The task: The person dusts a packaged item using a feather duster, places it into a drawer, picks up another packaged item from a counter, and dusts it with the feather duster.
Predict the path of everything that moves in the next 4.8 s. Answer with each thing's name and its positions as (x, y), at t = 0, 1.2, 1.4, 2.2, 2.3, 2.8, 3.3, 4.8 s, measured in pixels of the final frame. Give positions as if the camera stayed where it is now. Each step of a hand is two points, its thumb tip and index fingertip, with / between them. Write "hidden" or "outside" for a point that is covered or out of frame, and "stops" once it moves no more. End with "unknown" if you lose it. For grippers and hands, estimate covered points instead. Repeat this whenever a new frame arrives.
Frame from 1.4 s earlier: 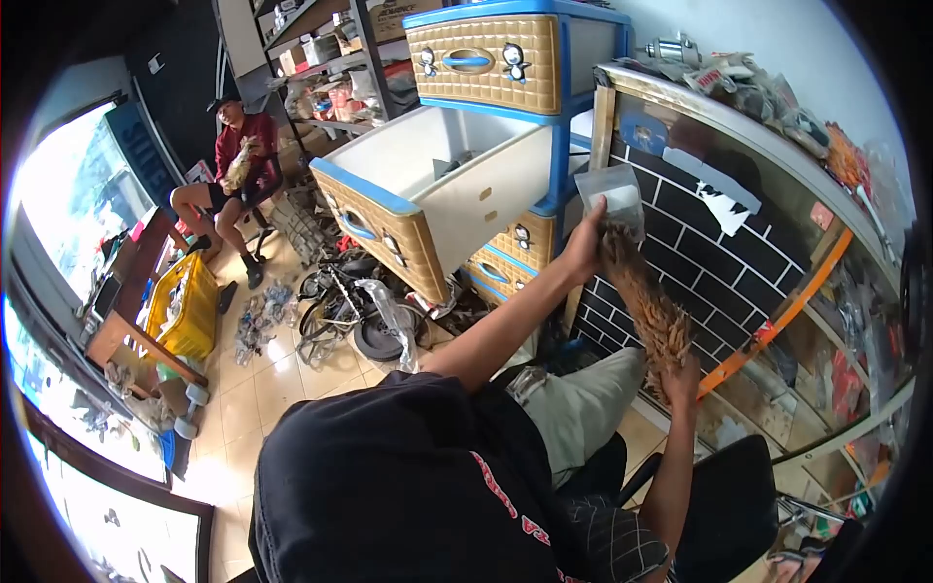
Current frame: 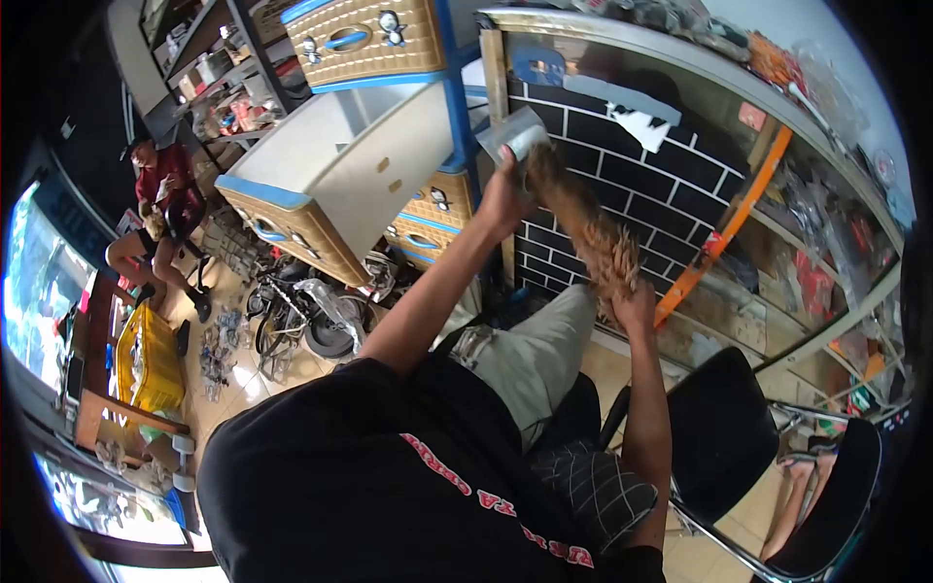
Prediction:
brown feather duster: (590, 233) (597, 230) (591, 235) (584, 230) (586, 223) (583, 222) (586, 213) (573, 213)
small clear plastic parts packet: (516, 144) (513, 146) (516, 151) (521, 154) (516, 155) (527, 169) (540, 176) (526, 174)
left hand: (502, 145)/(543, 149) (502, 145)/(534, 146) (501, 144)/(538, 149) (506, 143)/(548, 150) (503, 143)/(546, 151) (477, 157)/(548, 154) (507, 151)/(561, 154) (494, 141)/(552, 150)
right hand: (608, 280)/(618, 277) (611, 285)/(620, 279) (617, 284)/(628, 278) (608, 287)/(617, 280) (605, 288)/(612, 280) (587, 281)/(595, 267) (595, 279)/(600, 272) (592, 277)/(600, 275)

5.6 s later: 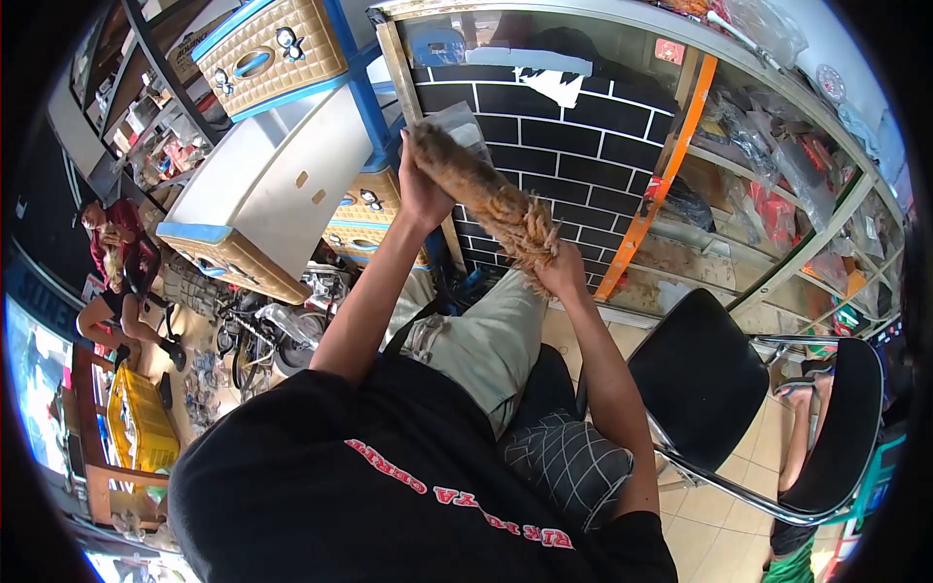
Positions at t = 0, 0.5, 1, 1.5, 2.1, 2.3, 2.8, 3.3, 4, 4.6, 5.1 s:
brown feather duster: (488, 198) (497, 196) (482, 206) (500, 199) (509, 191) (517, 188) (492, 201) (490, 197) (519, 180) (512, 180) (509, 184)
left hand: (401, 135)/(454, 126) (419, 139)/(457, 132) (404, 140)/(444, 126) (405, 143)/(442, 127) (407, 141)/(445, 125) (410, 140)/(448, 124) (420, 138)/(456, 130) (401, 134)/(458, 127) (466, 191)/(478, 157) (474, 183)/(487, 167) (463, 185)/(477, 169)
right hand: (531, 255)/(539, 245) (540, 250)/(547, 241) (532, 252)/(540, 245) (536, 251)/(547, 244) (541, 252)/(551, 245) (540, 248)/(551, 242) (532, 253)/(543, 243) (532, 255)/(539, 245) (536, 247)/(542, 239) (544, 245)/(552, 240) (547, 243)/(556, 242)

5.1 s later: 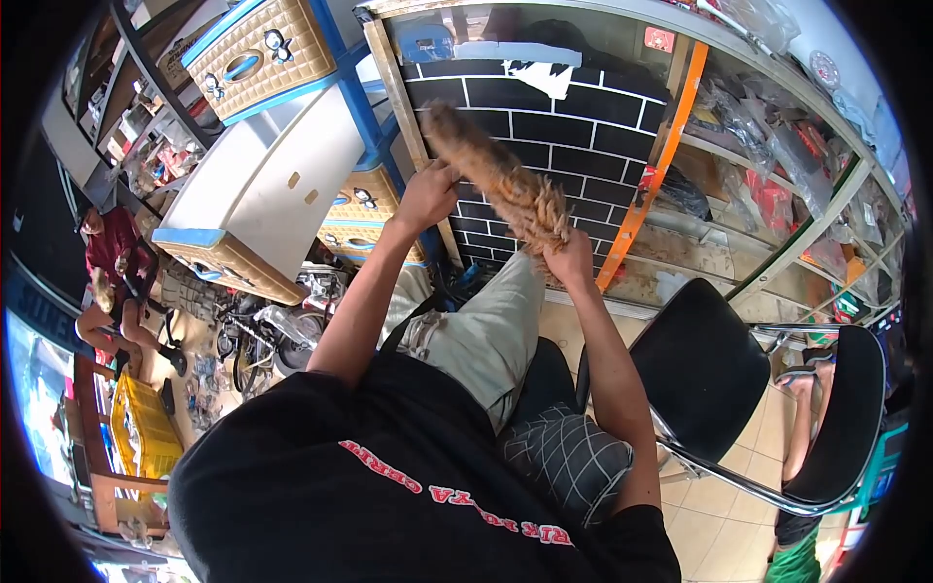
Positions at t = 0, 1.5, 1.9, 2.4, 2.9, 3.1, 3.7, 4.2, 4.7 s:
brown feather duster: (501, 178) (510, 180) (480, 191) (514, 170) (502, 181) (501, 185) (478, 196) stops
small clear plastic parts packet: hidden (431, 141) (417, 128) (417, 133) (401, 130) (400, 128) (416, 120) stops
left hand: (455, 180)/(468, 163) (411, 129)/(453, 129) (390, 128)/(435, 113) (378, 136)/(418, 115) (372, 131)/(413, 105) (371, 126)/(417, 103) (387, 122)/(432, 107) (386, 125)/(430, 111) (381, 126)/(425, 108)

